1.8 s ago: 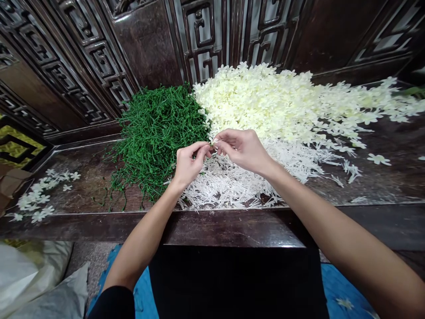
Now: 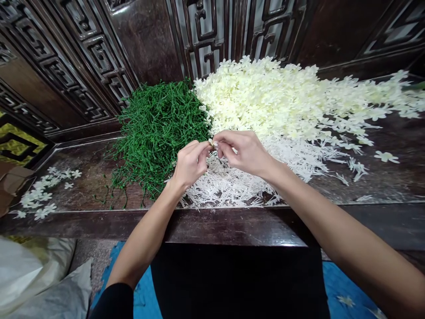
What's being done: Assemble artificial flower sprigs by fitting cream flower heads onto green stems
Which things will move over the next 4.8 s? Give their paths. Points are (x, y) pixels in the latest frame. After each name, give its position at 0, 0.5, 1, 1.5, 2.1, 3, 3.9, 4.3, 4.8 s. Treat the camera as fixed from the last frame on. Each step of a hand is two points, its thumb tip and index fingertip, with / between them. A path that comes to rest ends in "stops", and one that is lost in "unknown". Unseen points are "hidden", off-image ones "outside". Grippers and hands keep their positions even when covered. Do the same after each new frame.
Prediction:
cream flower head: (213, 143) (216, 138) (213, 142) (213, 142) (217, 144) (188, 129) (193, 133) (192, 135) (194, 137)
green plastic stem: (209, 144) (212, 141) (209, 144) (209, 144) (213, 144) (190, 139) (193, 142) (192, 143) (196, 147)
left hand: (209, 146)/(214, 150) (209, 144)/(213, 145) (207, 147)/(215, 148) (206, 149)/(215, 150) (209, 143)/(215, 143) (197, 139)/(193, 135) (211, 142)/(200, 139) (209, 142)/(198, 141) (215, 145)/(212, 143)
right hand: (219, 143)/(212, 149) (218, 142)/(214, 144) (218, 145)/(212, 150) (215, 147)/(211, 152) (217, 141)/(215, 141) (224, 146)/(221, 143) (218, 148)/(217, 144) (219, 144)/(217, 142) (216, 147)/(215, 150)

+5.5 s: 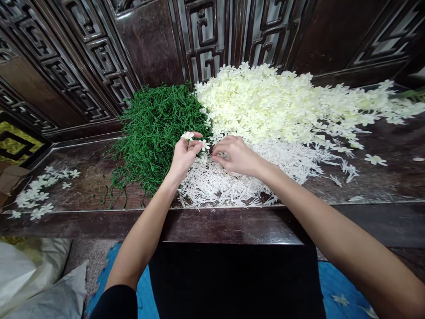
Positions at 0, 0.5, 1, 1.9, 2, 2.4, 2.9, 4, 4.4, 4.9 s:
cream flower head: (188, 136) (189, 138) (188, 138) (188, 139) (189, 139) (188, 140) (189, 137) (200, 133) hidden hidden
green plastic stem: (188, 144) (189, 146) (188, 146) (189, 147) (190, 147) (189, 148) (189, 146) (199, 147) (209, 143) (211, 142)
cream flower head: (205, 145) (209, 145) (207, 143) (211, 146) (212, 146) (213, 144) (211, 149) (213, 155) (218, 141) (218, 140)
left hand: (204, 144)/(203, 139) (208, 144)/(207, 146) (209, 142)/(205, 145) (214, 145)/(211, 145) (217, 147)/(212, 145) (219, 149)/(210, 146) (219, 150)/(211, 148) (220, 163)/(210, 140) (219, 150)/(211, 139) (212, 140)/(212, 141)
right hand: (212, 161)/(210, 162) (213, 165)/(212, 167) (216, 165)/(217, 169) (217, 147)/(210, 150) (217, 147)/(210, 150) (215, 146)/(214, 145) (208, 153)/(208, 150) (209, 159)/(209, 159) (213, 144)/(214, 146) (216, 138)/(214, 142)

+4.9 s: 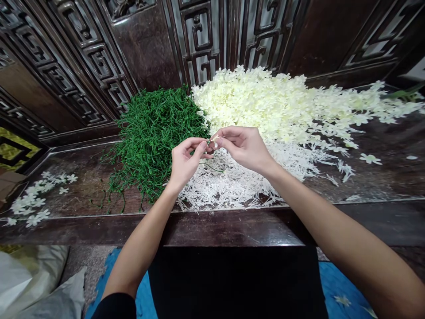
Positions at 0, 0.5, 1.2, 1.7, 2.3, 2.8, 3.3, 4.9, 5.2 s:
cream flower head: hidden hidden hidden hidden hidden (59, 134) (61, 156) stops
green plastic stem: (208, 144) (210, 146) (210, 147) (209, 147) (203, 160) hidden hidden hidden hidden
cream flower head: (214, 143) (213, 145) (214, 145) (212, 147) (220, 167) (117, 142) hidden (72, 156) (72, 156)
left hand: (209, 143)/(209, 143) (208, 145)/(210, 148) (209, 146)/(211, 156) (207, 149)/(211, 158) (201, 139)/(204, 148) (55, 139)/(66, 147) (108, 201)/(104, 193) (210, 145)/(206, 143) (194, 134)/(192, 137)
right hand: (213, 141)/(211, 144) (213, 144)/(210, 146) (219, 146)/(213, 154) (218, 149)/(214, 159) (225, 130)/(224, 131) (231, 130)/(232, 131) (223, 140)/(224, 141) (228, 146)/(224, 147) (217, 153)/(215, 147)

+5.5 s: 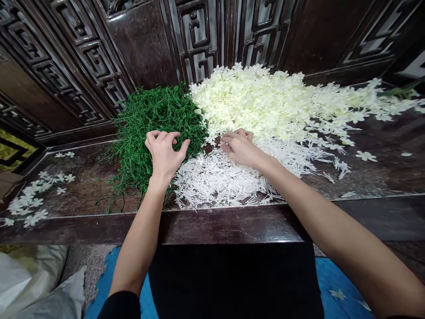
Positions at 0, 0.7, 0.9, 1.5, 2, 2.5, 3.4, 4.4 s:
cream flower head: hidden hidden (203, 143) (203, 146) (209, 143) (208, 148) (209, 147) (219, 136)
white plastic flower stamen: hidden hidden hidden (215, 138) (212, 143) (210, 147) hidden hidden
left hand: (187, 142)/(181, 137) (209, 147)/(209, 145) (206, 145)/(204, 142) (202, 147)/(201, 143) (206, 150)/(207, 145) (209, 151)/(208, 147) (209, 149)/(203, 146) (204, 161)/(210, 156)
right hand: (223, 146)/(218, 146) (213, 144)/(213, 140) (219, 153)/(212, 149) (215, 144)/(214, 136) (209, 147)/(212, 145) (207, 150)/(208, 150) (204, 153)/(205, 152) (214, 142)/(218, 140)

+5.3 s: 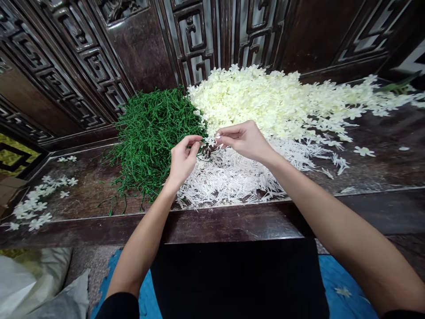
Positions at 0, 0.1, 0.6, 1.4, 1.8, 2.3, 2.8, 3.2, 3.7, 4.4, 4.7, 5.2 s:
cream flower head: (218, 136) (216, 136) (213, 139) (211, 142) (210, 143) stops
green plastic stem: (202, 143) (204, 144) (206, 145) (207, 148) (207, 149) (206, 149) (205, 145) (207, 148) stops
left hand: (198, 144)/(203, 140) (203, 145)/(203, 142) (204, 145)/(205, 144) (206, 147)/(208, 150) (206, 147)/(209, 152) (205, 149)/(210, 157) (204, 146)/(210, 149) (204, 147)/(210, 151) (204, 149)/(210, 157) (203, 147)/(209, 147) (202, 147)/(208, 149) (202, 150)/(207, 154)
right hand: (214, 141)/(214, 142) (213, 141)/(213, 143) (210, 144)/(209, 146) (209, 146)/(208, 150) (212, 145)/(209, 155) (212, 147)/(209, 159) (207, 147)/(206, 144) (212, 147)/(209, 151) (217, 148)/(209, 156) (209, 147)/(208, 147) (209, 148)/(207, 150) (211, 151)/(208, 156)

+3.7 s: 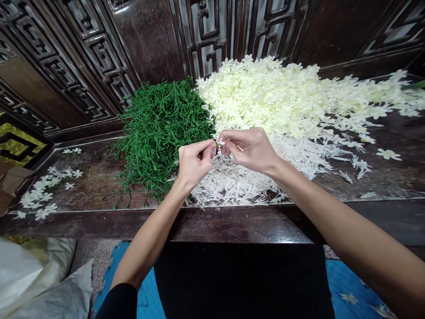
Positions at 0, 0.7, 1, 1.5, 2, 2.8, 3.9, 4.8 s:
cream flower head: (220, 144) (221, 139) (220, 141) (220, 141) (219, 139) (222, 131) (164, 123) (169, 145)
green plastic stem: (216, 146) (216, 143) (216, 144) (216, 146) (215, 143) hidden (170, 130) (175, 148)
left hand: (214, 145)/(219, 154) (213, 143)/(219, 143) (212, 143)/(218, 145) (212, 146)/(217, 151) (209, 144)/(218, 147) (219, 147)/(224, 135) (196, 133)/(201, 131) (215, 144)/(215, 144)
right hand: (228, 144)/(219, 153) (220, 143)/(219, 143) (220, 144)/(218, 146) (221, 147)/(219, 153) (215, 145)/(217, 148) (219, 140)/(218, 137) (222, 143)/(219, 148) (225, 160)/(220, 160)

